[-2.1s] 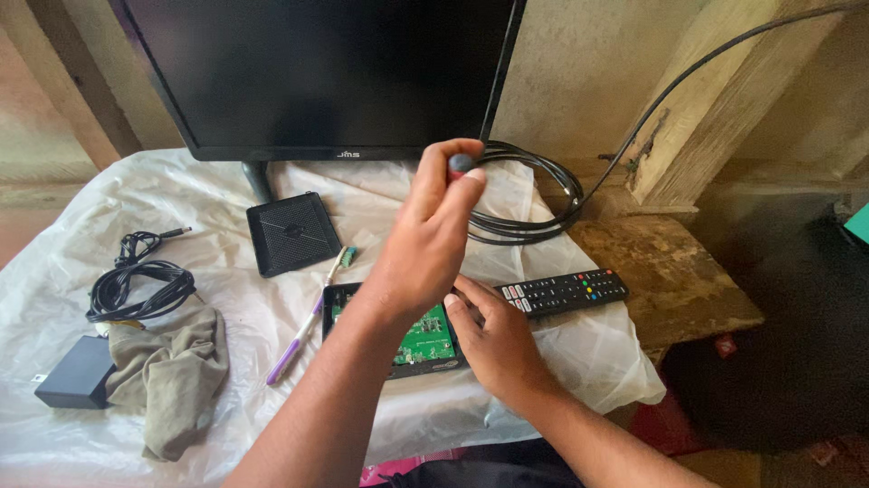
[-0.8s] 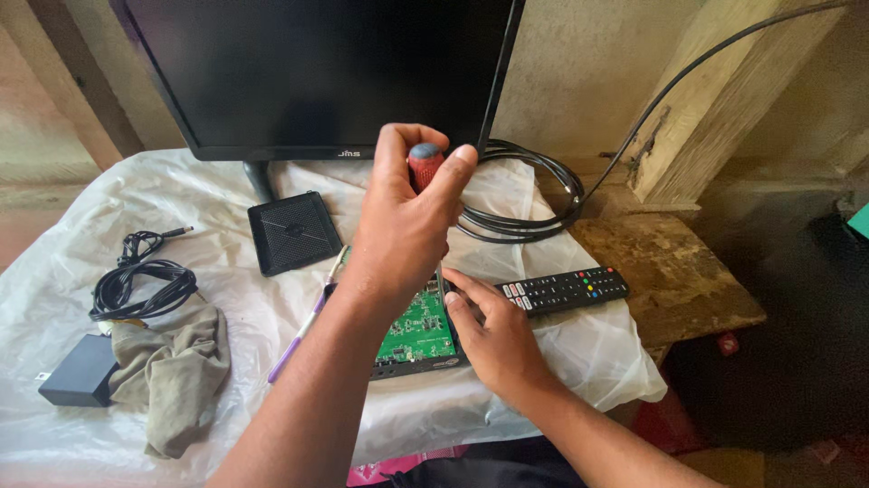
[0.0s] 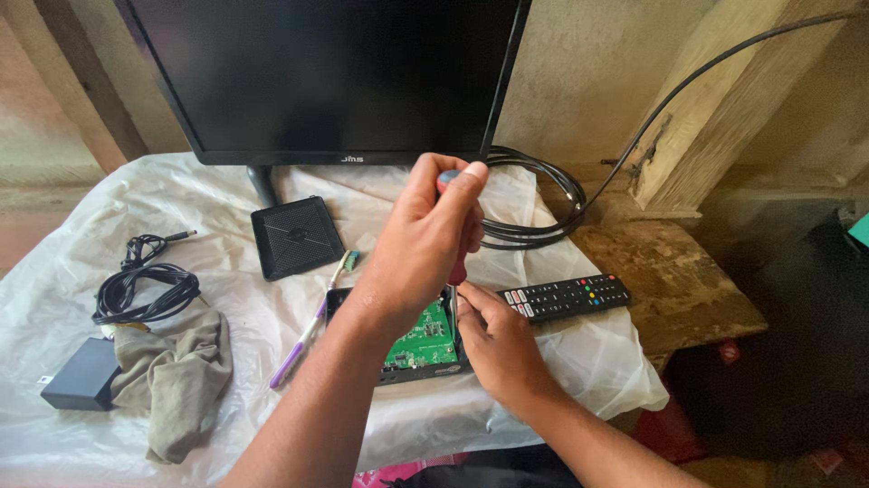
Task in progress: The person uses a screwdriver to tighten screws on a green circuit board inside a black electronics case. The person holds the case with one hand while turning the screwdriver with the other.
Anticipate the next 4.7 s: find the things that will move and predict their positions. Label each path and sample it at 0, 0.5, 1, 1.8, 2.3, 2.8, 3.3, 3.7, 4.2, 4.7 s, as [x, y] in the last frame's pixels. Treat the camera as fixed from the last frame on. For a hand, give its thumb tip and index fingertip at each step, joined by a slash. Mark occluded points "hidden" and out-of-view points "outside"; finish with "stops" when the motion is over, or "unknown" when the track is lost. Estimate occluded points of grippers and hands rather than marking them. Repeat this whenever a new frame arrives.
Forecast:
red-handled screwdriver: [458, 251] [471, 239] [472, 249] [463, 249] [463, 249] [457, 254] [457, 237] [465, 220] [473, 220] [483, 251]
left hand: [475, 169]/[479, 186] [513, 202]/[479, 199] [505, 200]/[490, 201] [470, 166]/[485, 170] [470, 175]/[483, 171] [479, 178]/[475, 183] [489, 184]/[477, 181] [510, 208]/[480, 199] [523, 217]/[495, 196] [526, 222]/[509, 202]
right hand: [460, 302]/[454, 279] [464, 303]/[457, 292] [462, 300]/[454, 292] [461, 297]/[456, 284] [460, 297]/[455, 284] [461, 300]/[454, 279] [464, 301]/[454, 283] [461, 301]/[461, 301] stops

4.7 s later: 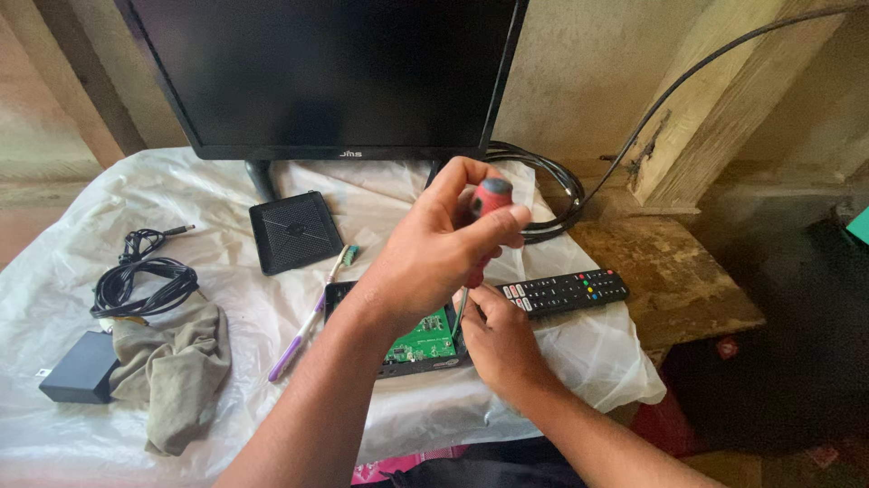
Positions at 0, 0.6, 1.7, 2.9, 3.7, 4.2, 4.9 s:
red-handled screwdriver: [482, 244] [469, 225] [467, 239] [471, 246] [445, 228] [454, 224] [454, 211]
left hand: [524, 215]/[508, 194] [513, 198]/[488, 181] [471, 168]/[489, 167] [503, 201]/[488, 191] [433, 162]/[462, 160] [456, 161]/[470, 145] [478, 173]/[480, 167]
right hand: [461, 293]/[458, 294] [458, 293]/[458, 296] [462, 295]/[454, 277] [460, 294]/[455, 291] [456, 290]/[450, 271] stops

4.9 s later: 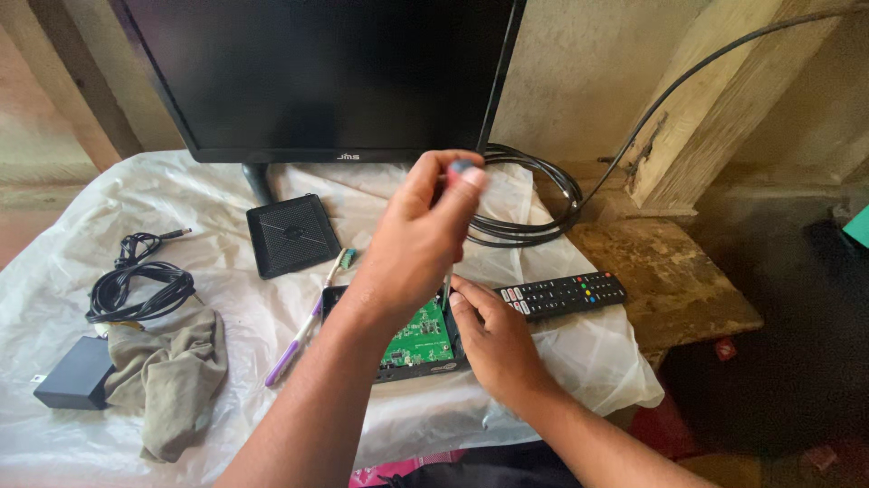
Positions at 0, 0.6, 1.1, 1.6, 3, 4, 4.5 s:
red-handled screwdriver: [454, 217] [454, 201] [465, 198] [455, 209] [434, 198] [434, 205] [389, 246]
left hand: [478, 179]/[480, 172] [484, 187]/[474, 177] [494, 194]/[489, 180] [475, 177]/[479, 165] [474, 177]/[445, 166] [485, 185]/[444, 182] [378, 152]/[412, 165]

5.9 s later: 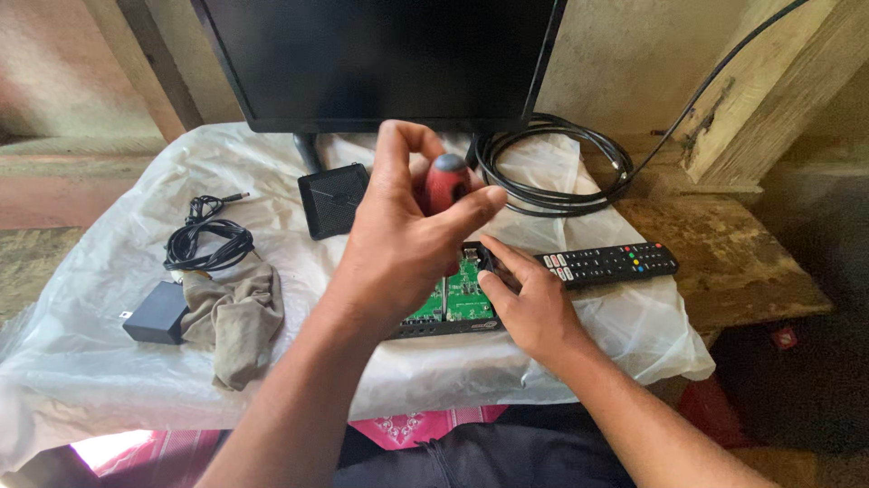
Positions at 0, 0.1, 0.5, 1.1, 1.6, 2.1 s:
left hand: [495, 192]/[447, 159] [501, 182]/[447, 140] [494, 189]/[462, 161] [495, 170]/[452, 152] [491, 177]/[456, 159] [497, 170]/[462, 167]

